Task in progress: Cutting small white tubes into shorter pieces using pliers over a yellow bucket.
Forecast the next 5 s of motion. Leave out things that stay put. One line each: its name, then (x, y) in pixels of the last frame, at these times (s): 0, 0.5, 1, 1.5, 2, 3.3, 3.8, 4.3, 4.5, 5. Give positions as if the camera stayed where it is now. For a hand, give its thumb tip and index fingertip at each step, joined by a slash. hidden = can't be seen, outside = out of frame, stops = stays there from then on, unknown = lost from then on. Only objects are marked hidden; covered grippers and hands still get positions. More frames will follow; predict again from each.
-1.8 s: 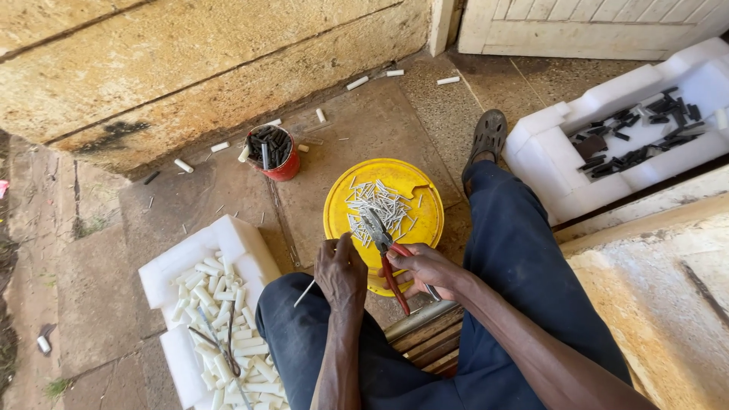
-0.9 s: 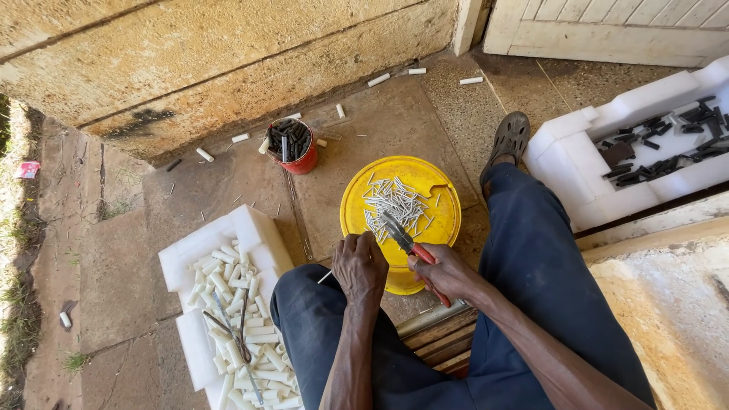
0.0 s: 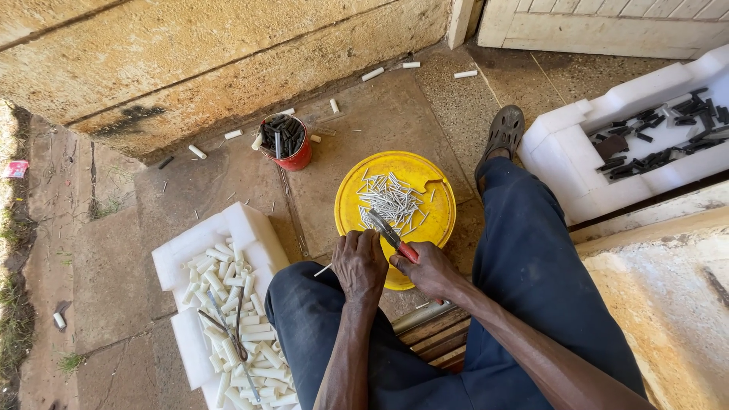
right hand: (394, 257)/(401, 264) (399, 257)/(402, 262) (402, 260)/(405, 271) (412, 260)/(409, 248) (407, 242)/(401, 251) (402, 258)/(404, 263) (399, 256)/(403, 260) (399, 262)/(406, 268) (395, 259)/(400, 266) (410, 262)/(409, 266)

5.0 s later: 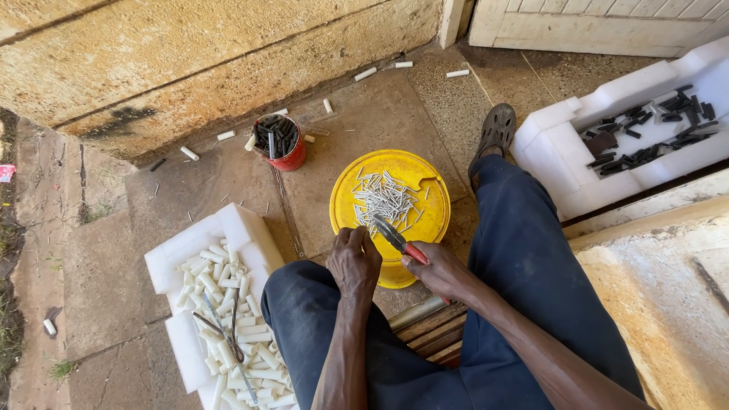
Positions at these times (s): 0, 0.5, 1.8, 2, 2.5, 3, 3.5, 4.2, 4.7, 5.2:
red-handled pliers: (404, 247) (404, 254) (401, 239) (400, 246) (408, 242) (398, 243) (400, 245) (408, 246) (401, 257) (418, 230)
left hand: (362, 231)/(367, 230) (367, 229)/(369, 229) (360, 233)/(364, 227) (364, 230)/(368, 227) (364, 232)/(368, 232) (374, 233)/(378, 233) (377, 232)/(379, 233) (366, 230)/(369, 232) (363, 226)/(365, 224) (364, 236)/(369, 233)
right hand: (407, 257)/(406, 262) (404, 253)/(396, 266) (398, 239)/(398, 246) (398, 253)/(394, 256) (410, 255)/(408, 255) (397, 254)/(401, 259) (396, 264)/(403, 267) (409, 262)/(404, 262) (402, 255)/(389, 272) (414, 243)/(411, 245)

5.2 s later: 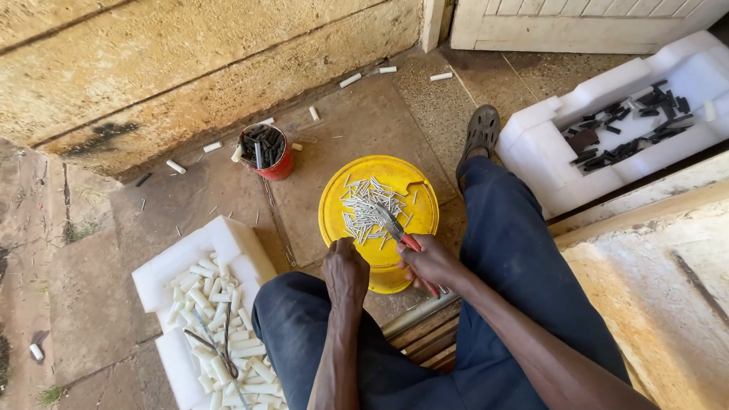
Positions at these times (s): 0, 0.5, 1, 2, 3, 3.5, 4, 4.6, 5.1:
red-handled pliers: (402, 237) (384, 258) (388, 255) (385, 250) (385, 251) (385, 251) (391, 232) (389, 215) (384, 219)
left hand: (349, 246)/(354, 242) (349, 240)/(353, 236) (352, 238)/(352, 237) (359, 241)/(364, 241) (361, 239)/(365, 236) (358, 232)/(361, 233) (354, 217)/(358, 217) (351, 205)/(355, 206) (353, 209)/(360, 207)
right hand: (399, 250)/(397, 252) (383, 275)/(379, 270) (387, 271)/(387, 271) (384, 262)/(390, 266) (384, 268)/(388, 272) (384, 263)/(385, 269) (397, 245)/(391, 242) (386, 225)/(394, 237) (386, 222)/(382, 238)

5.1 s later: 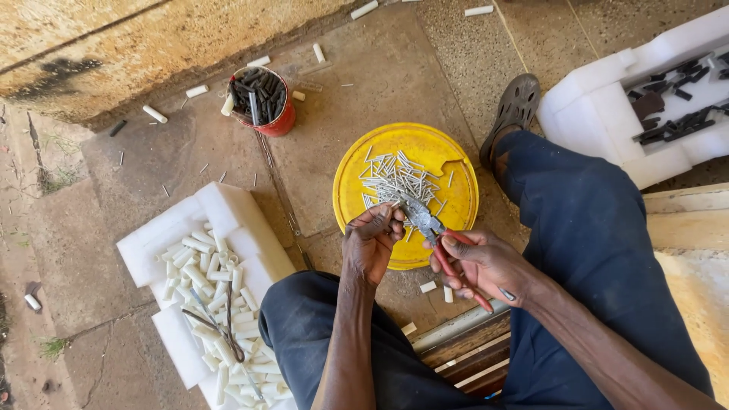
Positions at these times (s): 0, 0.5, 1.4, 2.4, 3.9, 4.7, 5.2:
red-handled pliers: (437, 233) (429, 222) (431, 233) (418, 234) stops
left hand: (391, 208)/(398, 204) (392, 211)/(395, 220) (385, 211)/(396, 219) (386, 217)/(392, 220) (380, 212)/(385, 213) (374, 206)/(384, 210) (373, 209)/(382, 220)
right hand: (441, 239)/(433, 258) (433, 243)/(431, 226) (429, 249)/(424, 249) (421, 253)/(420, 248) (422, 245)/(426, 253) (422, 247)/(420, 261) (419, 246)/(419, 256)

